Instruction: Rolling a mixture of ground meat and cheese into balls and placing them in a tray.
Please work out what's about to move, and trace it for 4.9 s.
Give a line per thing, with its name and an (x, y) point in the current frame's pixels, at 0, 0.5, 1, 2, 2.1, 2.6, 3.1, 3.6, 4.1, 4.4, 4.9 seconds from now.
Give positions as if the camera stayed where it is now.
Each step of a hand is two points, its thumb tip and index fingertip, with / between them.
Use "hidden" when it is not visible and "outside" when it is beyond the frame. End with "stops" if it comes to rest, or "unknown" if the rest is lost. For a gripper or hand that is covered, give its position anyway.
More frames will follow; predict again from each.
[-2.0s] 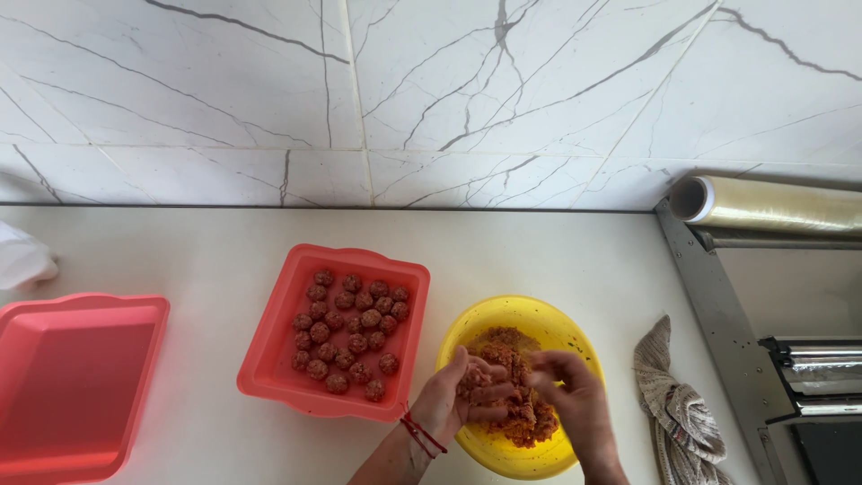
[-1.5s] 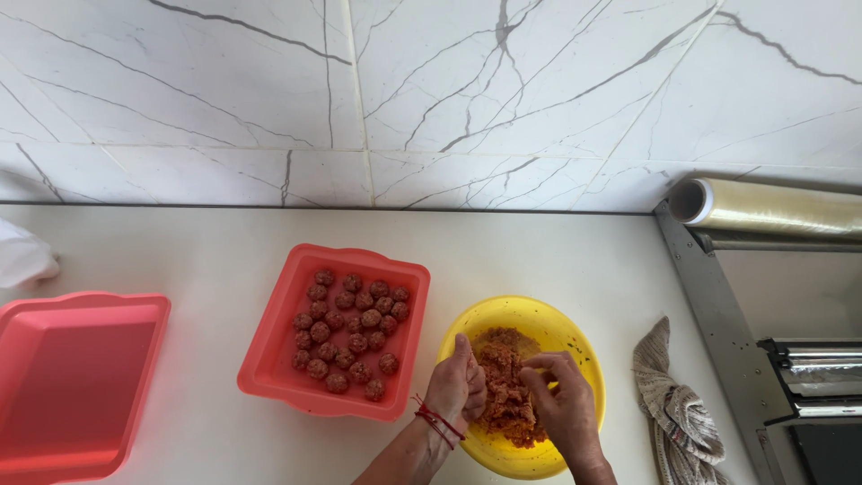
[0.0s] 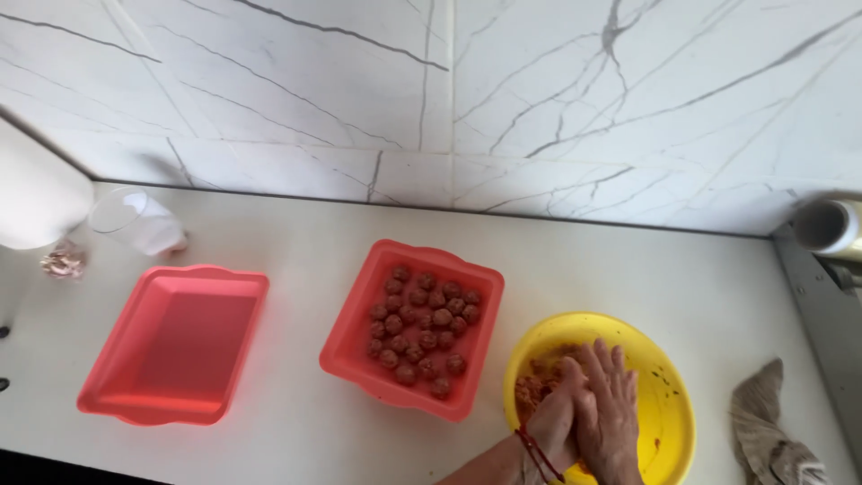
meatball: hidden hidden hidden hidden hidden (515, 405) (350, 337) (338, 356) stops
yellow bowl of ground meat: (599, 403) (599, 403) (599, 403) (599, 403) (599, 403) (599, 403) (599, 403) (599, 403) (599, 403) (574, 411) (571, 418)
left hand: (589, 375)/(633, 387) (572, 365)/(598, 364) (554, 356)/(581, 351) (508, 360)/(539, 355) (519, 361)/(557, 370) (500, 362)/(523, 390) (339, 320)/(356, 318) (428, 342)/(431, 362) (507, 369)/(514, 379) (511, 365)/(512, 372) (514, 386)/(526, 366)

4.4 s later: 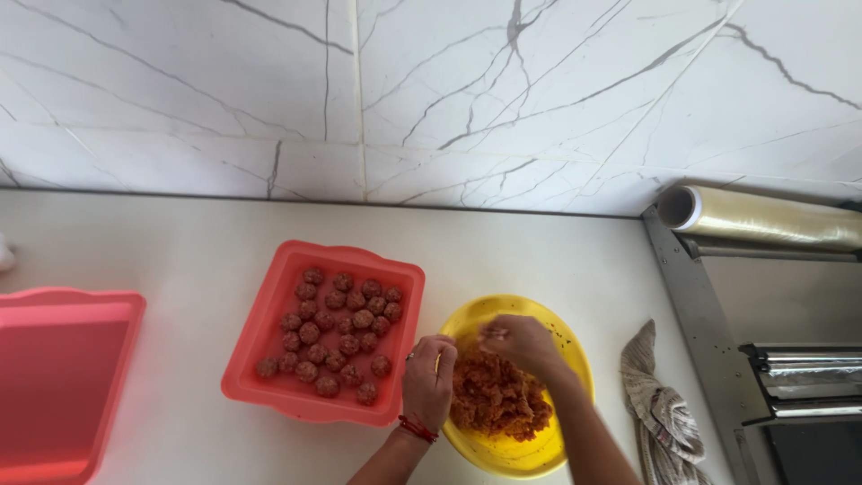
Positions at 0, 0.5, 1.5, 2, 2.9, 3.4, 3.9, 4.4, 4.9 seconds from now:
meatball: hidden hidden hidden hidden (493, 361) (480, 360) (467, 359) (463, 361) (459, 371)
left hand: (446, 345)/(447, 353) (450, 365)/(460, 344) (445, 371)/(463, 345) (444, 368)/(463, 345) (491, 365)/(496, 355) (490, 356)/(496, 356) (459, 341)/(471, 343) (440, 328)/(458, 351) (445, 337)/(471, 352)
right hand: (479, 350)/(482, 341) (475, 378)/(478, 346) (500, 395)/(497, 353) (521, 412)/(509, 367) (507, 376)/(503, 352) (489, 388)/(488, 351) (495, 398)/(499, 378) (532, 351)/(532, 347) (510, 339)/(506, 334)

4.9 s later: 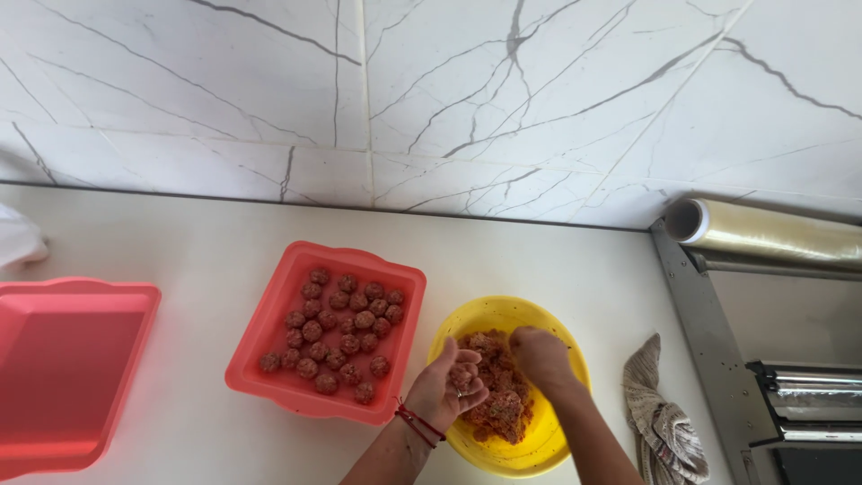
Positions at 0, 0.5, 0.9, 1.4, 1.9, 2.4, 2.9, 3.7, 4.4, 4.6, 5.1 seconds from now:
meatball: (462, 376) (459, 384) (469, 371) (470, 377) (470, 383) (471, 389) (469, 382) (477, 382) (483, 382) (480, 381) (474, 379)
left hand: (448, 341)/(474, 357) (444, 340)/(468, 363) (435, 330)/(455, 366) (444, 337)/(493, 358) (458, 338)/(484, 350) (454, 340)/(481, 369) (439, 336)/(466, 363) (465, 351)/(503, 367) (434, 334)/(473, 368) (443, 339)/(504, 359) (447, 338)/(486, 346)
right hand: (515, 346)/(510, 341) (493, 379)/(484, 366) (521, 377)/(515, 364) (493, 380)/(490, 356) (486, 398)/(481, 377) (504, 382)/(516, 372) (505, 385)/(512, 372) (473, 413)/(477, 394) (525, 368)/(518, 363) (488, 371)/(486, 367) (488, 368)/(469, 374)

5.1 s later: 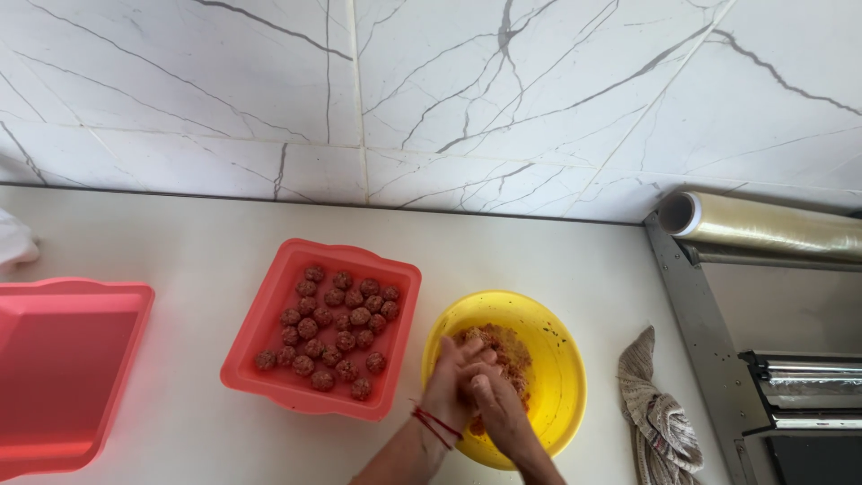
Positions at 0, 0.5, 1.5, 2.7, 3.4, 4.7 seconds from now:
left hand: (444, 337)/(484, 345) (448, 339)/(470, 361) (435, 335)/(446, 377) (484, 318)/(511, 320) (471, 355)/(498, 333) (394, 331)/(411, 339)
right hand: (485, 367)/(467, 373) (514, 370)/(510, 353) (524, 363)/(508, 350) (496, 344)/(500, 303) (476, 370)/(484, 319) (555, 329)/(537, 314)

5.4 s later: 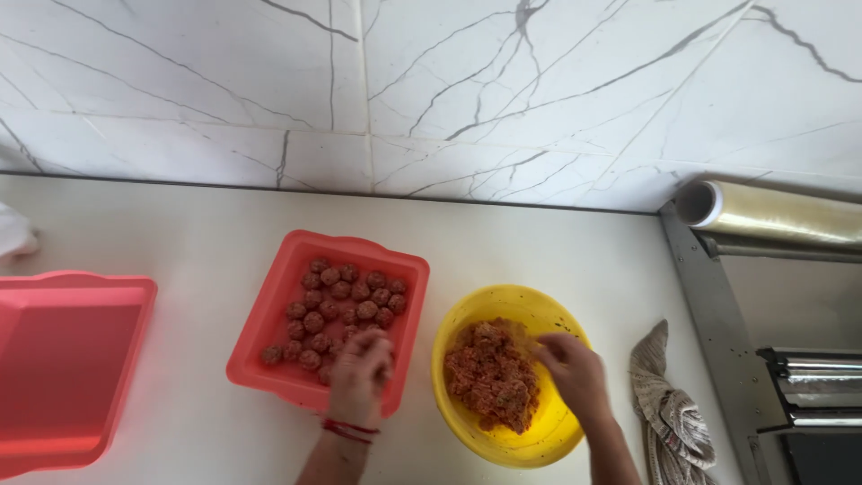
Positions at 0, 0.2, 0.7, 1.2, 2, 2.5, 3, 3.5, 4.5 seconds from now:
meatball: hidden hidden (507, 362) (528, 366) (507, 369) (493, 371) (488, 379) hidden hidden
left hand: (381, 342)/(382, 336) (439, 363)/(439, 358) (502, 371)/(503, 345) (495, 376)/(496, 370) (472, 321)/(479, 359) (474, 328)/(504, 344) (486, 349)/(490, 365) (463, 337)/(471, 344) (471, 333)/(486, 351)
right hand: (534, 351)/(537, 341) (484, 350)/(487, 315) (503, 379)/(506, 340) (534, 370)/(530, 353) (541, 370)/(542, 355) (496, 383)/(501, 355) (512, 371)/(514, 370) (501, 376)/(502, 371) (528, 356)/(522, 333)

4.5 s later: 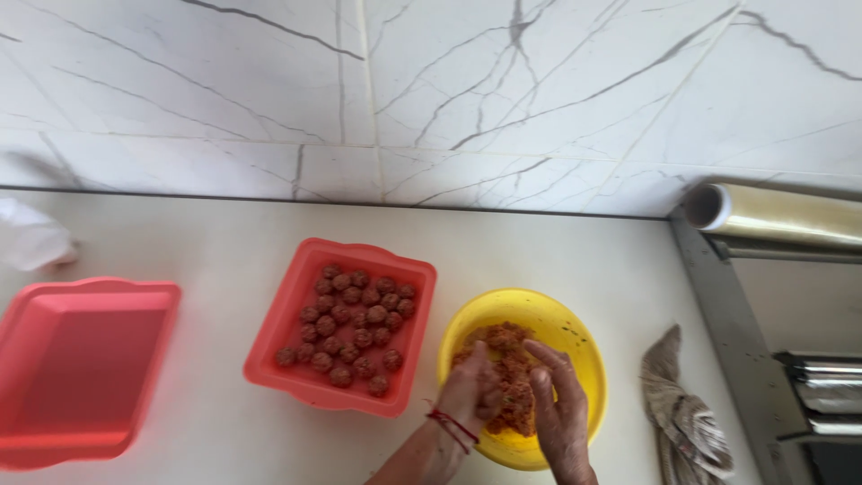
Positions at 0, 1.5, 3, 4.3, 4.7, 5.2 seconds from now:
meatball: hidden hidden (472, 377) (353, 330) stops
left hand: (480, 344)/(495, 363) (506, 350)/(538, 353) (456, 348)/(478, 348) (305, 333)/(315, 323) (407, 340)/(417, 339) (509, 363)/(519, 354)
right hand: (536, 367)/(530, 345) (509, 370)/(513, 334) (562, 333)/(538, 298) (599, 361)/(602, 352) (510, 356)/(520, 326) (506, 390)/(509, 358)

